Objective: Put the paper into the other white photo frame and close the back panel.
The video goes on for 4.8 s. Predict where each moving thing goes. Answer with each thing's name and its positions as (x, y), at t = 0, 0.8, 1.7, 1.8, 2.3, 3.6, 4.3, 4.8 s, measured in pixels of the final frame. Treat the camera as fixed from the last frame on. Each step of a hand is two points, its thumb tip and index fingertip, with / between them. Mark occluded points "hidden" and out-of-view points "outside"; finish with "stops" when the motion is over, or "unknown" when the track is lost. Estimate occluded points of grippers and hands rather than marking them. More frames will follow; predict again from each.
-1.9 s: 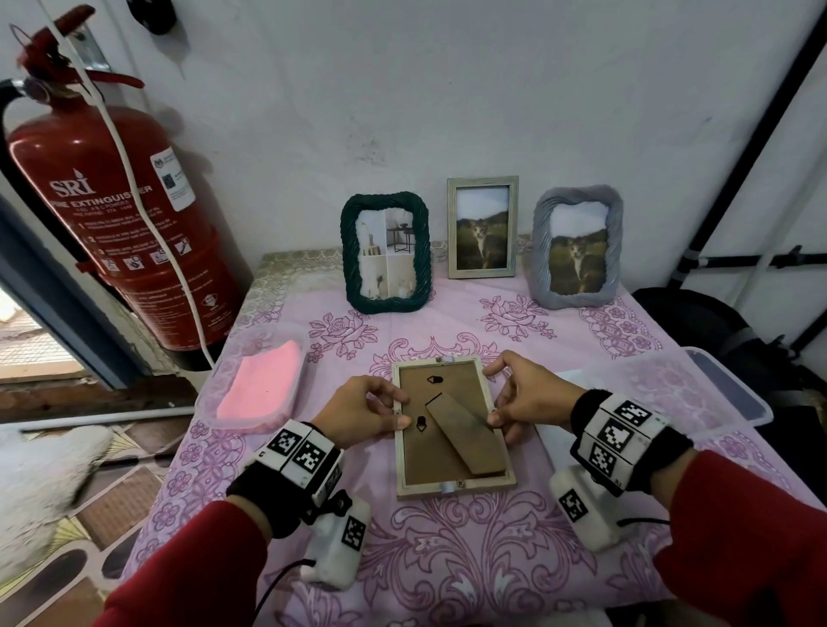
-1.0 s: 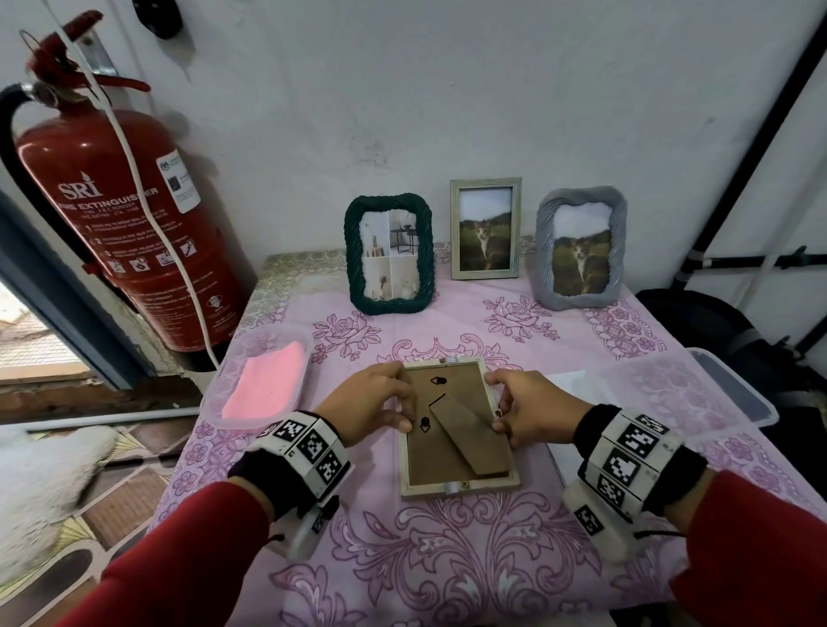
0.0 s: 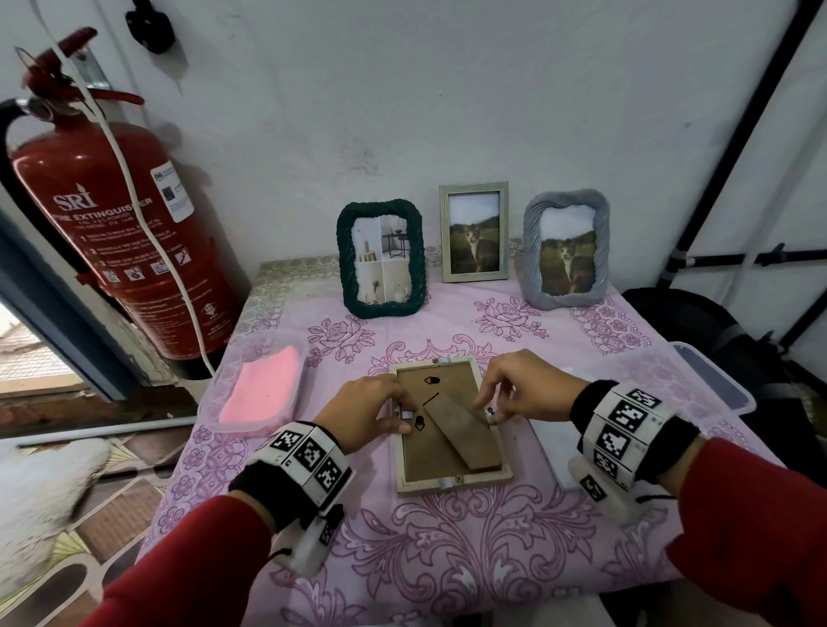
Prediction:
left hand: (411, 425)/(416, 405) (411, 425)/(414, 406) (412, 425)/(413, 409) (412, 424)/(414, 409) (413, 425)/(416, 407) (441, 471)/(439, 446) (451, 485)/(453, 467) (449, 481)/(449, 469)
right hand: (500, 412)/(478, 405) (498, 417)/(486, 416) (495, 418)/(483, 422) (491, 416)/(479, 418) (485, 415)/(478, 416) (458, 357)/(449, 352) (461, 362)/(458, 370) (455, 368)/(453, 374)

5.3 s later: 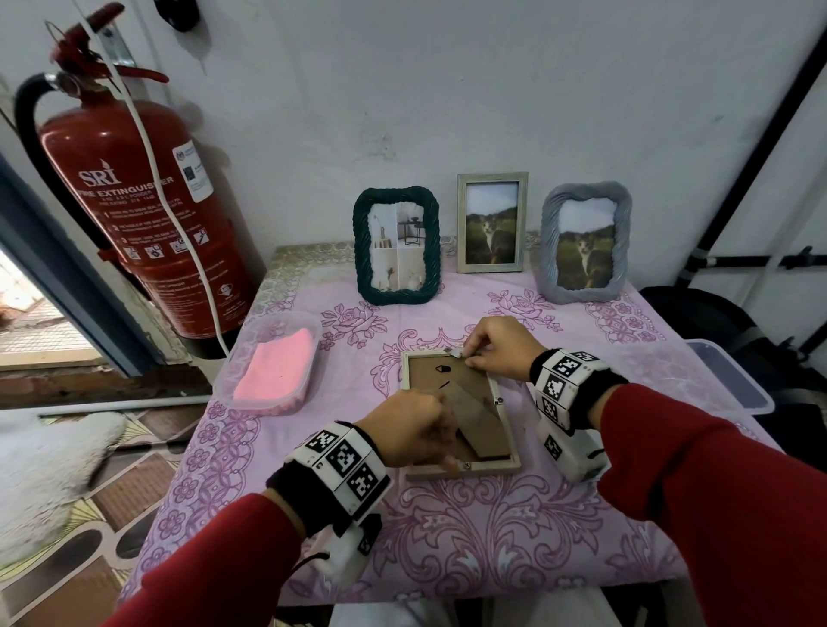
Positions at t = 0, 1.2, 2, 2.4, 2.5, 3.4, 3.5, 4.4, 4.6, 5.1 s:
whitish wooden photo frame with coffee collage picture: (457, 411) (458, 412) (458, 412) (456, 412) (457, 413) (452, 423) (454, 412) (479, 305) (471, 300) (452, 337)
left hand: (454, 464)/(449, 448) (446, 462)/(455, 450) (446, 461)/(451, 452) (444, 460)/(453, 445) (435, 433)/(442, 418) (421, 386)/(417, 365) (427, 374)/(417, 347) (491, 342)/(485, 295) (451, 320)/(447, 281) (405, 313)/(394, 278)
right hand: (469, 363)/(467, 358) (475, 359)/(458, 364) (477, 358)/(459, 359) (480, 361)/(458, 360) (483, 364)/(461, 359) (448, 381)/(437, 361) (451, 359)/(442, 335) (488, 261)/(501, 253) (506, 252)/(516, 236) (496, 280)/(510, 264)

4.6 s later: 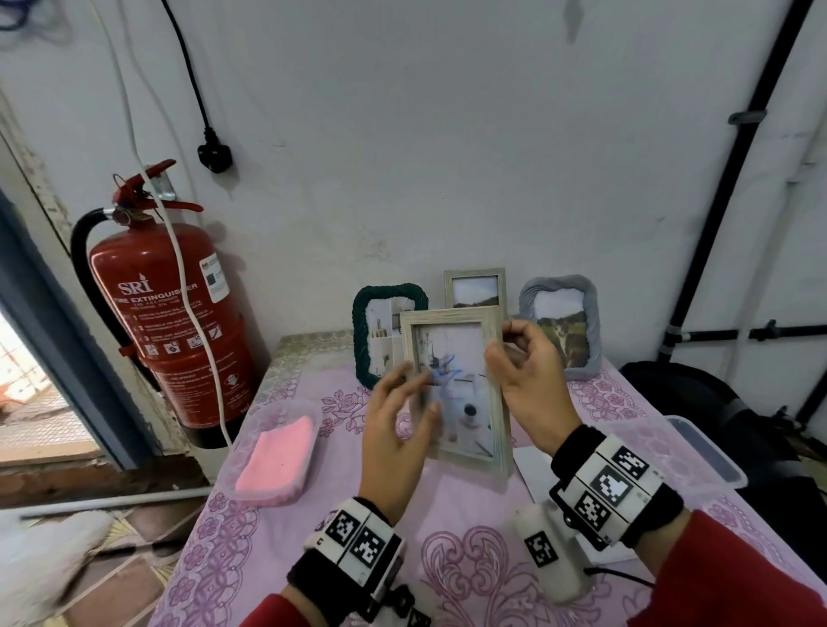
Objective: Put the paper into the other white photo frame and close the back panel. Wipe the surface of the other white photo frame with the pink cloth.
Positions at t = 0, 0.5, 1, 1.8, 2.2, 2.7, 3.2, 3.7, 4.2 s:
whitish wooden photo frame with coffee collage picture: (455, 388) (441, 422) (423, 448) (429, 481) stops
pink cloth: (275, 458) (275, 458) (275, 458) (275, 458) (275, 458) (288, 449) (282, 452) (348, 393) (432, 475)
left hand: (439, 406)/(433, 372) (398, 400)/(388, 368) (386, 430)/(375, 403) (404, 475)/(392, 442) (355, 433)/(357, 412) (294, 473)/(301, 433) (288, 455)/(291, 433) (360, 394)/(356, 371) (419, 479)/(428, 460)
right hand: (482, 346)/(489, 333) (476, 369)/(486, 354) (455, 443)/(459, 405) (456, 482)/(456, 434) (458, 481)/(458, 432) (458, 481)/(457, 433) (457, 481)/(455, 433) (455, 480)/(454, 434) (462, 478)/(457, 431)

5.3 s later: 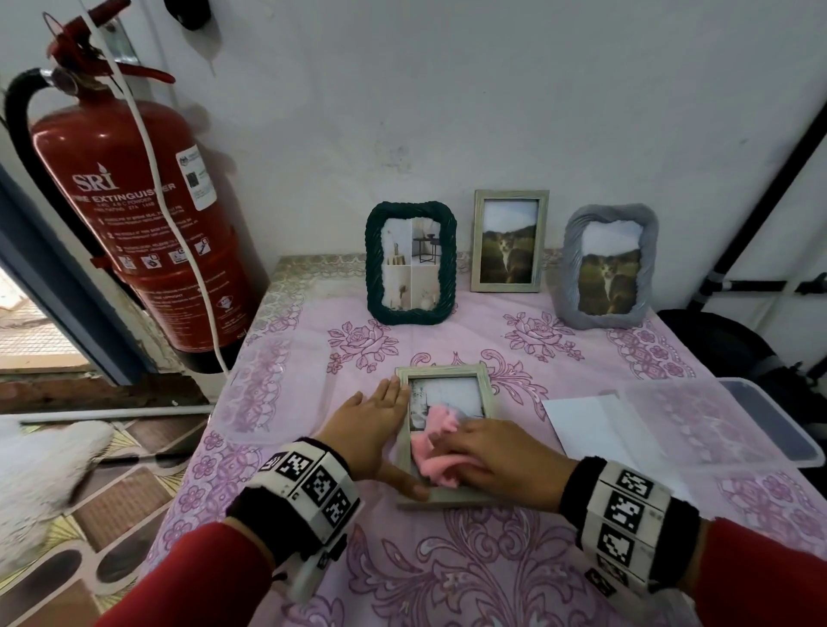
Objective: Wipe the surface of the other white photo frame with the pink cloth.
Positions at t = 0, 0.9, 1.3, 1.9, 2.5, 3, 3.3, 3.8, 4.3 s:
pink cloth: (439, 446) (431, 446) (468, 421) (458, 450) (438, 442) (467, 414) (455, 408) (461, 461) (456, 414)
right hand: (442, 462)/(429, 453) (437, 457)/(418, 454) (480, 427)/(451, 418) (462, 462)/(448, 458) (442, 449)/(433, 447) (473, 413)/(460, 406) (450, 407)/(438, 400) (462, 468)/(465, 469) (461, 416)/(453, 414)

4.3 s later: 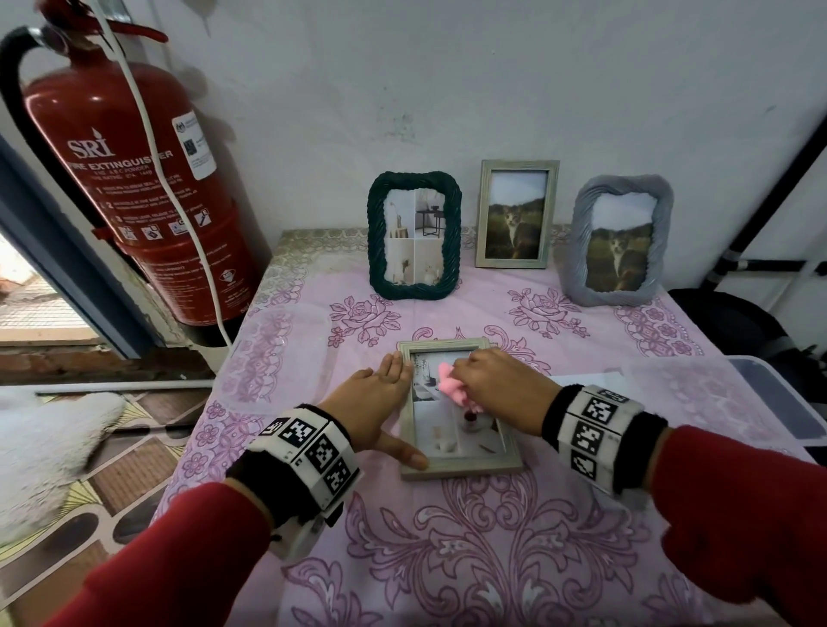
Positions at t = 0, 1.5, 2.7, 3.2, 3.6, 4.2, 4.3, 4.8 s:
pink cloth: (455, 387) (456, 418) (467, 414) (472, 412) (476, 414) (457, 401) (429, 383) (274, 325)
left hand: (424, 463)/(413, 354) (420, 460)/(412, 356) (442, 399)/(423, 357) (452, 392)/(427, 358) (471, 402)/(467, 372) (448, 386)/(447, 352) (418, 367)/(419, 328) (285, 314)/(290, 275)
right hand: (460, 389)/(452, 387) (447, 398)/(433, 389) (475, 382)/(479, 363) (484, 394)/(494, 357) (491, 392)/(488, 374) (505, 390)/(503, 372) (490, 395)/(499, 371) (485, 406)/(491, 378)

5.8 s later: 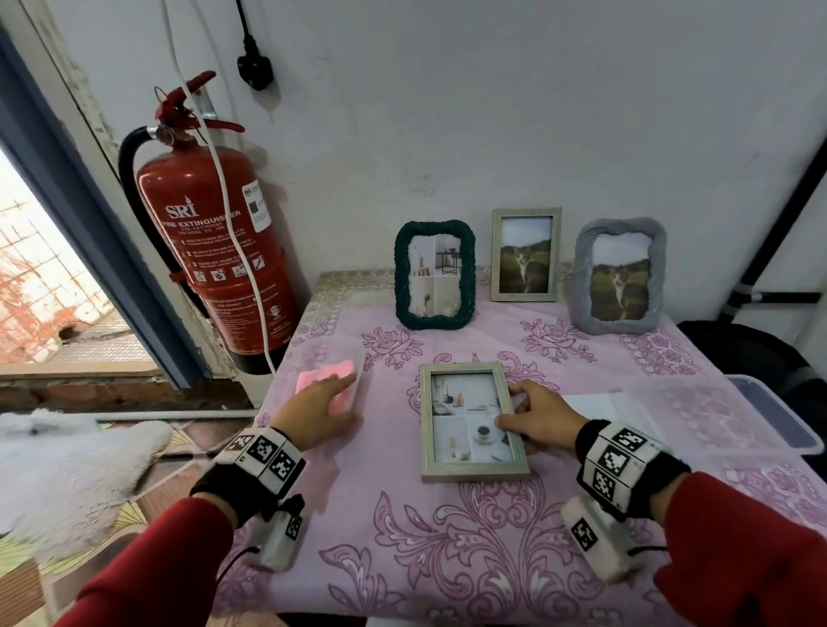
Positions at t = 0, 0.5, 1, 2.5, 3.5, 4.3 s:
whitish wooden photo frame with coffee collage picture: (470, 420) (471, 419) (471, 421) (397, 260) (350, 242) (359, 259)
pink cloth: (324, 388) (341, 421) (343, 425) (343, 425) hidden hidden
small clear plastic container: (320, 397) (339, 425) (342, 423) (342, 423) hidden hidden
left hand: (361, 412)/(351, 372) (377, 447)/(375, 393) (407, 423)/(385, 371) (349, 216)/(342, 193) (326, 221)/(323, 209) (336, 239)/(340, 232)
right hand: (498, 420)/(503, 395) (496, 421)/(502, 395) (496, 422)/(497, 399) (433, 264)/(454, 212) (372, 205)/(371, 194) (386, 222)/(378, 214)

